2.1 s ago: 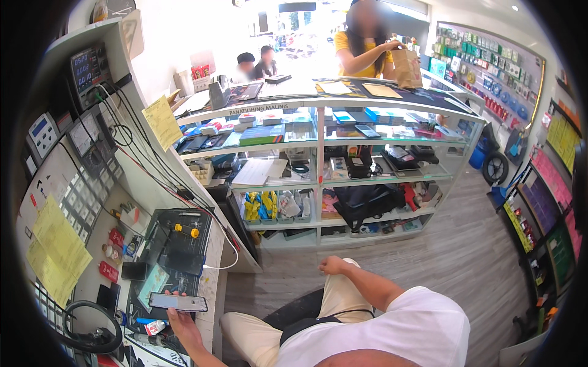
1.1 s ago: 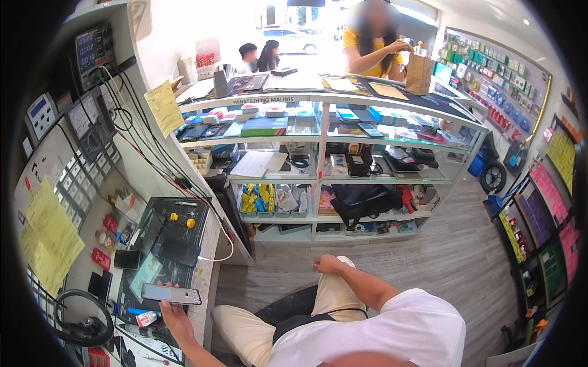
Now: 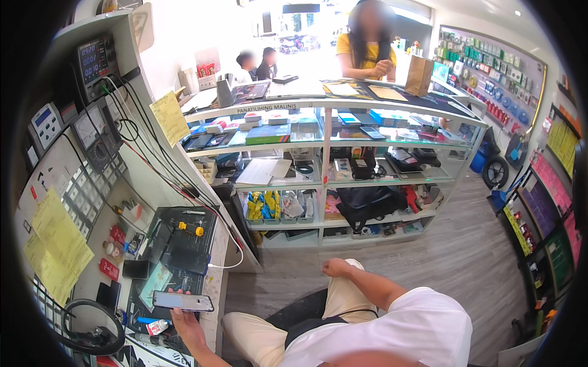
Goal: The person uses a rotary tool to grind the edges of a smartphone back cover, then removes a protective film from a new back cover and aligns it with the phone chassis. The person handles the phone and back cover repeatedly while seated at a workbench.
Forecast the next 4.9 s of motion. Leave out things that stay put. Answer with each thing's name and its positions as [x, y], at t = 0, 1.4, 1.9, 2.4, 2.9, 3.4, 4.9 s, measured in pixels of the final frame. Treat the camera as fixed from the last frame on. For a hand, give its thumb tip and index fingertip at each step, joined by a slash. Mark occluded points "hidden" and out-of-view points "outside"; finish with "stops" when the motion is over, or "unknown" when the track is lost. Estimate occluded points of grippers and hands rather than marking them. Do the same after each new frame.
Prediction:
smartphone chassis without screen: [183, 301] [183, 300] [183, 300] [181, 299] [180, 299] [178, 301] [168, 313]
left hand: [174, 308]/[170, 291] [174, 308]/[169, 291] [173, 307]/[169, 290] [170, 306]/[169, 288] [170, 303]/[169, 286] [175, 296]/[176, 281] [160, 320]/[162, 296]
right hand: [322, 270]/[325, 269] [323, 271]/[324, 270] [324, 270]/[325, 270] [326, 261]/[327, 261] [280, 273]/[279, 266] [258, 285]/[263, 281] [201, 256]/[203, 251]

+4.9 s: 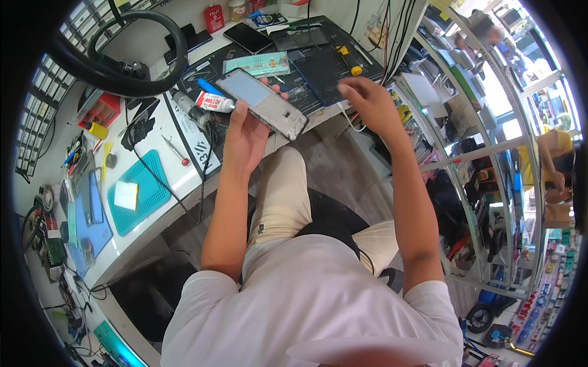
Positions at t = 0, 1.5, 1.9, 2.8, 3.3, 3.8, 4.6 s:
smartphone chassis without screen: [263, 103] [114, 170] [122, 172] [128, 184] stops
teal-backed replacement phone panel: [257, 64] [307, 73] [352, 125] [335, 198] [330, 195] [327, 193] [318, 191]
clear bubble wrap sleeve: [257, 64] [304, 74] [350, 124] [335, 198] [330, 195] [327, 193] [318, 191]
left hand: [240, 101]/[262, 81] [119, 156]/[106, 162] [134, 170]/[112, 169] [301, 177]/[308, 183] [302, 196]/[308, 191] [298, 197]/[305, 193] [289, 193]/[292, 193]
right hand: [345, 90]/[345, 88] [333, 75]/[334, 73] [370, 136]/[367, 133] [349, 207]/[345, 196] [367, 184]/[345, 176] [362, 175]/[344, 176] [354, 172]/[342, 170]

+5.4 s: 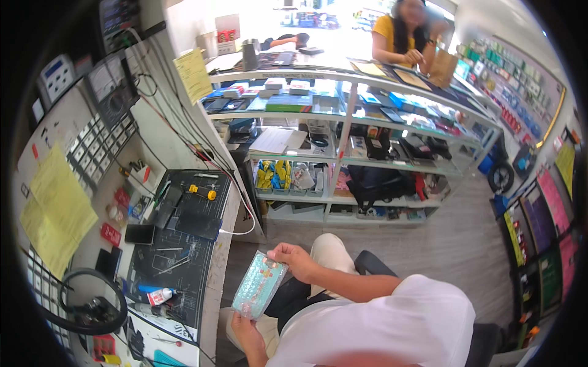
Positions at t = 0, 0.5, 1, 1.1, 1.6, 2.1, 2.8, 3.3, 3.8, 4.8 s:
teal-backed replacement phone panel: [258, 285] [262, 279] [273, 274] [276, 274] [266, 263] [265, 252] [236, 269] [246, 261] [254, 252] [247, 256]
clear bubble wrap sleeve: [259, 284] [261, 278] [275, 271] [282, 269] [350, 202] [328, 203] [205, 188] [178, 189] stops
small yellow and red tape strip: hidden hidden hidden hidden [281, 253] [281, 242] [246, 260] [264, 256] [273, 266] [264, 273]
left hand: [243, 306]/[245, 299] [238, 294]/[239, 289] [242, 293]/[245, 286] [245, 291]/[247, 285] [243, 278]/[248, 271] [243, 267]/[248, 259] [214, 292]/[219, 281] [219, 268]/[224, 266] [221, 243]/[237, 233] [228, 240]/[245, 226]
right hand: [271, 251]/[273, 256] [276, 255]/[279, 265] [298, 247]/[298, 258] [304, 244]/[309, 254] [370, 212]/[369, 206] [347, 221]/[352, 207] [218, 190]/[226, 179] [244, 217]/[244, 259] [265, 224]/[243, 253] [273, 264]/[259, 260]

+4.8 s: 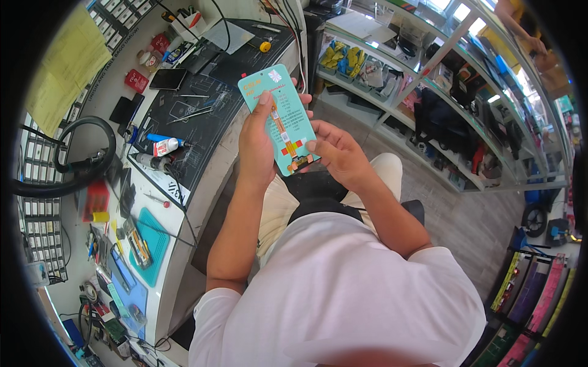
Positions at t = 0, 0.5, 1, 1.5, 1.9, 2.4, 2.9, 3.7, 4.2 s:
teal-backed replacement phone panel: [279, 119] [275, 120] [272, 124] [277, 118] [283, 117] [246, 142] [216, 188] [256, 175] [287, 155]
small yellow and red tape strip: [291, 148] [287, 146] [288, 149] [290, 142] [305, 123] [325, 98] [228, 61] [206, 93] [206, 93]
left hand: [263, 90]/[293, 84] [256, 97]/[282, 84] [251, 106]/[275, 91] [280, 108]/[278, 86] [282, 105]/[281, 84] [238, 131]/[240, 111] [197, 178]/[210, 153] [239, 158]/[255, 142] [264, 143]/[273, 128]
right hand: [307, 142]/[292, 131] [303, 139]/[297, 124] [303, 145]/[297, 138] [304, 145]/[306, 137] [311, 157]/[313, 149] [334, 92]/[330, 83] [221, 60]/[218, 55] [276, 146]/[247, 168] [328, 127]/[273, 139]

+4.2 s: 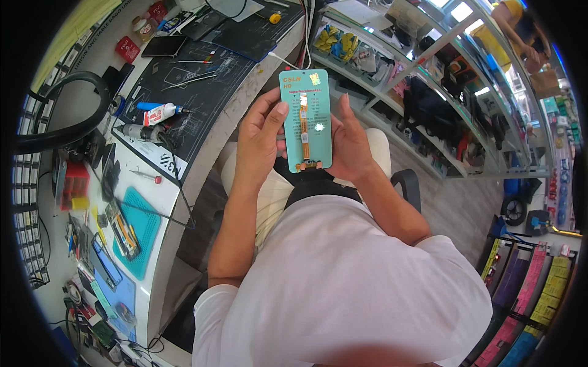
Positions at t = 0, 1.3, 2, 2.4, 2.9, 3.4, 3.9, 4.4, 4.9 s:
teal-backed replacement phone panel: [306, 120] [338, 87] [341, 105] [352, 96] [344, 97] [362, 84] [332, 94] [346, 95] [356, 97]
left hand: [286, 104]/[291, 92] [323, 119]/[317, 101] [268, 90]/[276, 85] [284, 104]/[297, 114] [317, 116]/[312, 104] [329, 111]/[331, 100] [323, 117]/[324, 113] [331, 124]/[336, 129] [332, 126]/[341, 132]
right hand: [350, 94]/[290, 103] [376, 78]/[320, 74] [366, 92]/[324, 90] [375, 91]/[339, 83] [360, 97]/[338, 81] [369, 97]/[361, 61] [340, 131]/[348, 73] [350, 128]/[364, 82] [361, 129]/[372, 82]

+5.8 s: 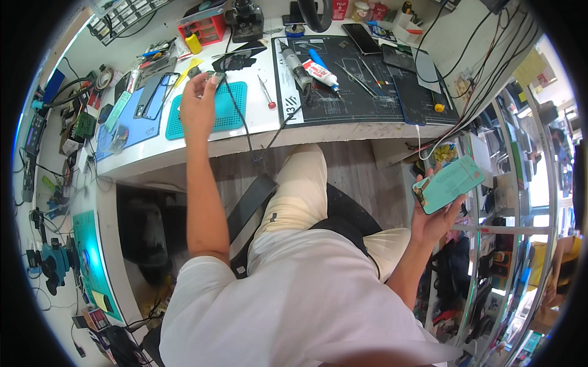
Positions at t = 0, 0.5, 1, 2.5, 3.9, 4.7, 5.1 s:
smartphone chassis without screen: [208, 92] [198, 91] [200, 87] [420, 191] [442, 207] [472, 201] [474, 195]
teal-backed replacement phone panel: [448, 183] [430, 172] [436, 172] [447, 299] [443, 272] [461, 246] [465, 251]
left hand: [218, 78]/[210, 77] [214, 91]/[196, 78] [211, 81]/[203, 64] [428, 196]/[435, 182] [461, 204]/[459, 195] [487, 180]/[485, 185] [490, 175]/[487, 178]
right hand: [465, 199]/[455, 171] [448, 183]/[428, 156] [449, 184]/[431, 161] [450, 317]/[454, 289] [454, 290]/[454, 261] [469, 250]/[465, 236] [470, 254]/[471, 242]

